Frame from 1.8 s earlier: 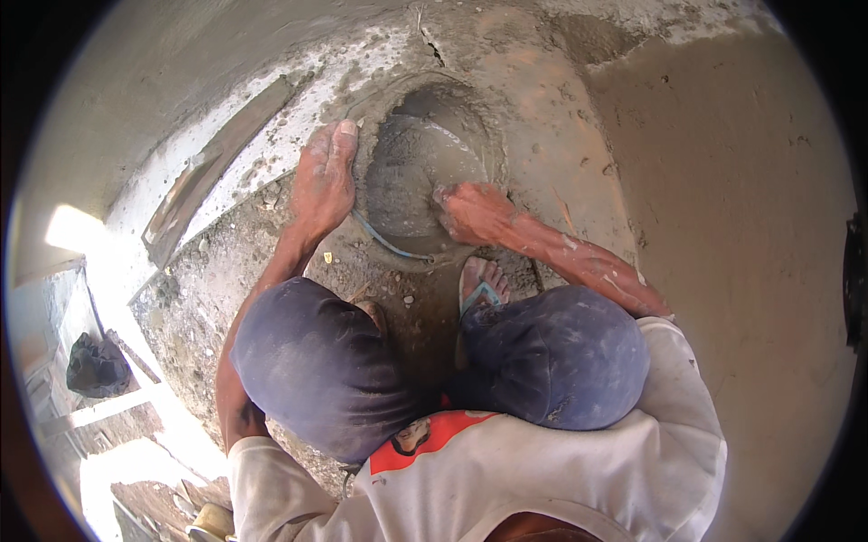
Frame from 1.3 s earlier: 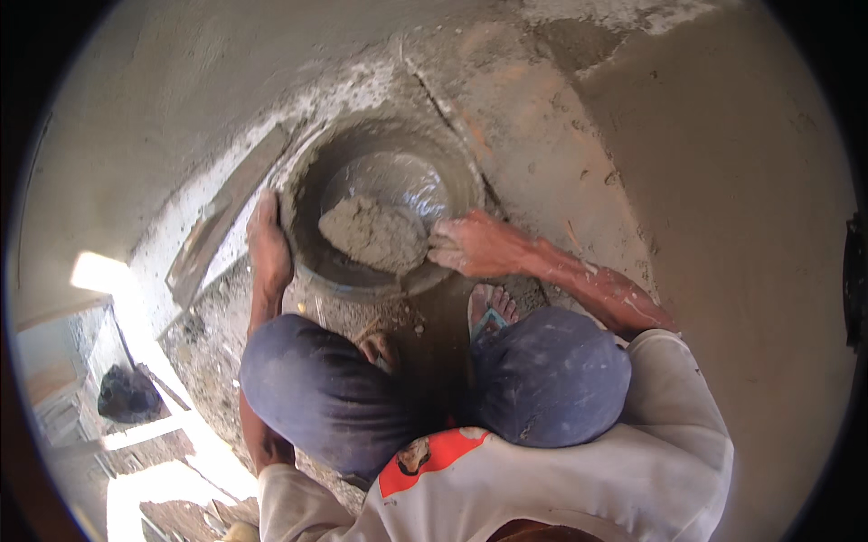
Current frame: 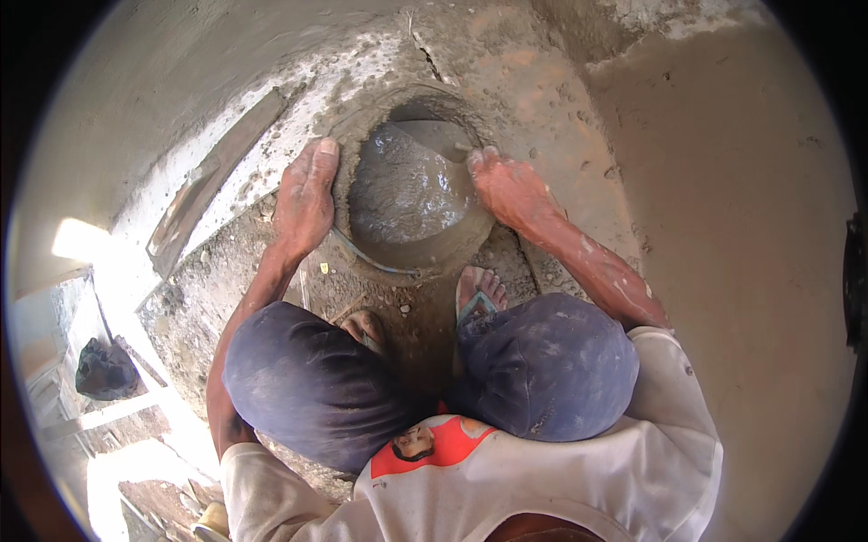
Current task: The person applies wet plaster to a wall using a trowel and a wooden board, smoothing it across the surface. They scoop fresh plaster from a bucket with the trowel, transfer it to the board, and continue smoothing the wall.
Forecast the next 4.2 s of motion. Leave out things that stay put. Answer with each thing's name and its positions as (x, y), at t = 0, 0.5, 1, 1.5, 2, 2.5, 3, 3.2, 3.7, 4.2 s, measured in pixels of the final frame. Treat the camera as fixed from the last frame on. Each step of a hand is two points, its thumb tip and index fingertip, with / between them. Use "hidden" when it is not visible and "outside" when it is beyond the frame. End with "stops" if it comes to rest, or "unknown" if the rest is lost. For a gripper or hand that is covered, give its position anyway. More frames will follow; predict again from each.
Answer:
plaster-coated bucket: (412, 180) (415, 182) (370, 189) (368, 197) (418, 180) (412, 172) (374, 183) (391, 179) (422, 180) (417, 182)
pointed trowel with wooden handle: (450, 146) (419, 231) (367, 158) (635, 30) (454, 144) (419, 226) (536, 69) (675, 46) (468, 139) (424, 221)
left hand: (328, 144)/(337, 145) (323, 139)/(328, 136) (250, 174)/(273, 167) (249, 191)/(255, 179) (335, 134)/(346, 141) (314, 132)/(324, 135) (253, 157)/(276, 156) (269, 150)/(295, 151) (337, 134)/(350, 137) (336, 135)/(348, 135)
right hand: (479, 180)/(483, 169) (442, 244)/(445, 231) (426, 174)/(428, 163) (645, 41)/(639, 55) (490, 181)/(488, 164) (441, 239)/(444, 224) (551, 74)/(536, 89) (682, 56)/(676, 68) (504, 172)/(506, 151) (453, 232)/(450, 216)

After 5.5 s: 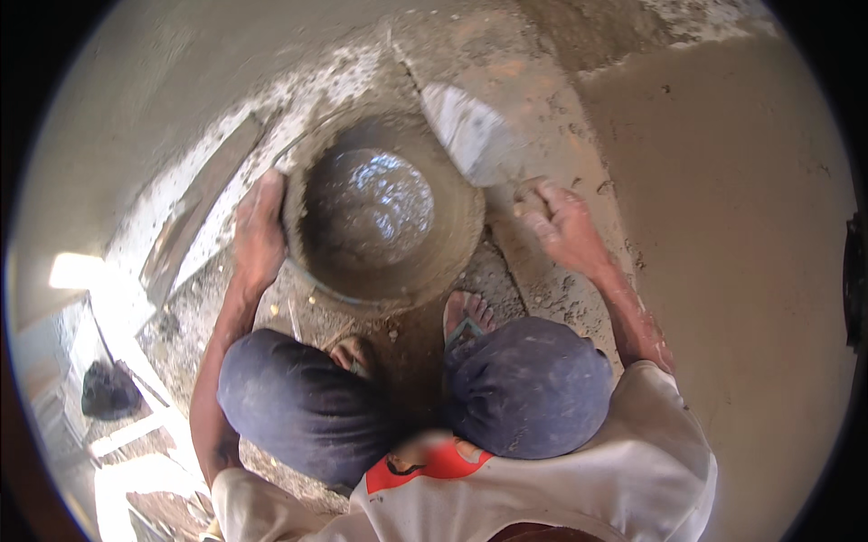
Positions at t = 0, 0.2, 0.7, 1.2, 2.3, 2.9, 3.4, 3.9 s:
plaster-coated bucket: (382, 206) (375, 217) (385, 222) (358, 219) (401, 226) (383, 205) (370, 205) (387, 194)
pointed trowel with wooden handle: (488, 160) (419, 168) (388, 258) (410, 177) (427, 189) (394, 253) (492, 13) (609, 143)
left hand: (272, 172)/(291, 181) (285, 182)/(306, 178) (293, 188)/(303, 178) (239, 195)/(265, 195) (322, 185)/(322, 166) (276, 164)/(291, 161) (250, 166)/(275, 183) (280, 135)/(296, 154)
right hand: (524, 204)/(530, 192) (455, 211)/(455, 189) (410, 275)/(412, 259) (463, 210)/(461, 199) (472, 222)/(472, 217) (425, 270)/(426, 251) (537, 31)/(520, 49) (619, 167)/(604, 175)

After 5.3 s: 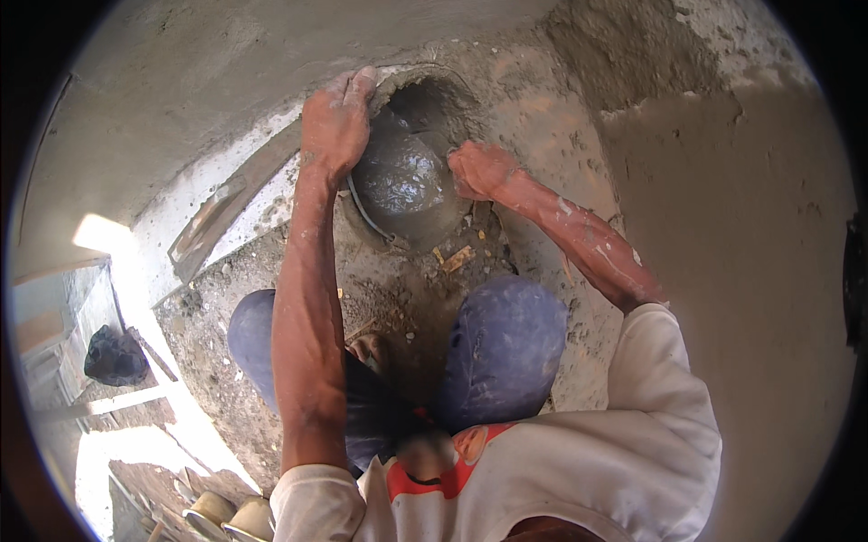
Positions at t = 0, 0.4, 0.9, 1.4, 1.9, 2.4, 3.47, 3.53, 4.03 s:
plaster-coated bucket: (414, 160) (399, 162) (377, 128) (401, 129) (404, 140) (401, 156) (407, 141) (413, 146) (412, 161)
pointed trowel with wooden handle: (439, 149) (403, 197) (407, 170) outside (469, 130) (394, 195) (612, 113) (540, 125) (425, 158)
left hand: (368, 71)/(363, 80) (340, 75)/(338, 80) (280, 86)/(293, 97) (302, 76)/(312, 88) (334, 59)/(334, 75) (341, 70)/(342, 77) (340, 56)/(339, 61) (367, 52)/(363, 59) (377, 67)/(368, 68)
right hand: (460, 175)/(462, 173) (426, 208)/(433, 198) (440, 193)/(442, 175) (665, 9)/(654, 17) (502, 172)/(504, 153) (420, 209)/(424, 198) (636, 153)/(635, 150) (576, 177)/(581, 164) (459, 181)/(460, 182)

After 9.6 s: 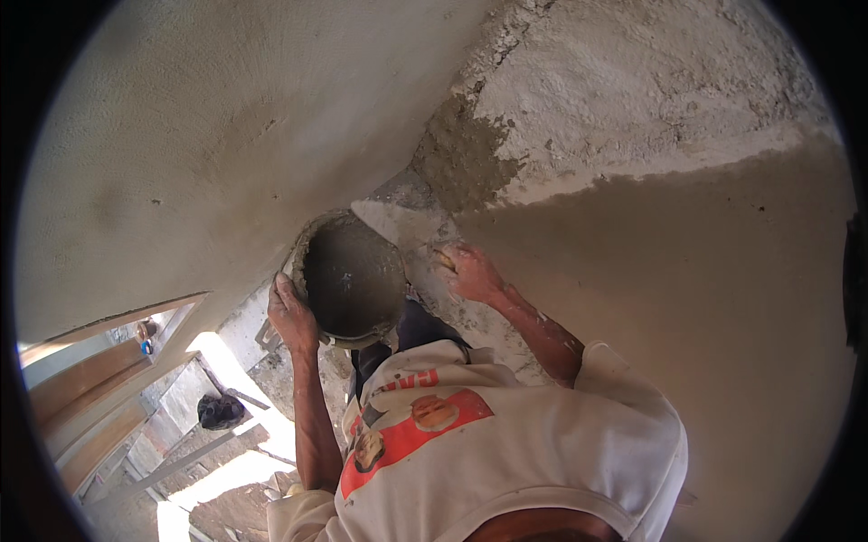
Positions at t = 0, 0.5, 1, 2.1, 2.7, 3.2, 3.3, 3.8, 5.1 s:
plaster-coated bucket: (350, 275) (385, 255) (396, 279) (332, 281) (379, 268) (383, 290) (386, 290) (344, 276) (403, 260)
pointed trowel with wooden handle: (414, 237) (401, 220) (388, 264) (471, 177) (394, 241) (380, 272) (367, 282) (412, 265) (384, 247)
left hand: (280, 278)/(292, 281) (307, 229)/(309, 224) (323, 248)/(327, 248) (258, 290)/(275, 297) (304, 229)/(309, 235) (324, 270)/(325, 271) (314, 261)/(318, 264) (258, 285)/(270, 283) (306, 221)/(316, 228)
right hand: (443, 265)/(442, 247) (428, 266)/(425, 255) (406, 290)/(407, 271) (483, 219)/(488, 217) (430, 274)/(429, 264) (403, 298)/(404, 286) (388, 304)/(389, 285) (447, 274)/(447, 278) (429, 276)/(424, 258)

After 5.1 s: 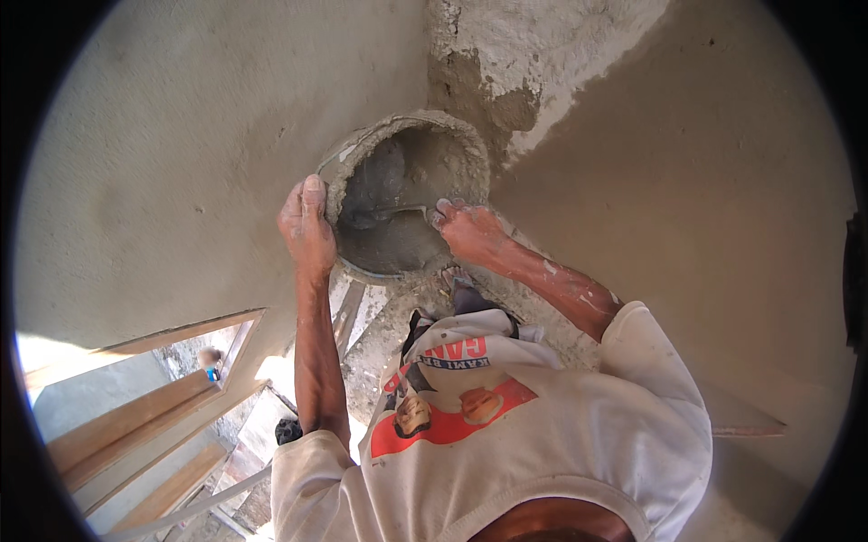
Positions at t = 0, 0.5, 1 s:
pointed trowel with wooden handle: (403, 210) (449, 174) (413, 228)
left hand: (315, 180)/(329, 191) (342, 192)/(349, 206) (348, 193)/(354, 211)
right hand: (451, 226)/(441, 211) (460, 216)/(458, 208) (435, 248)/(434, 232)

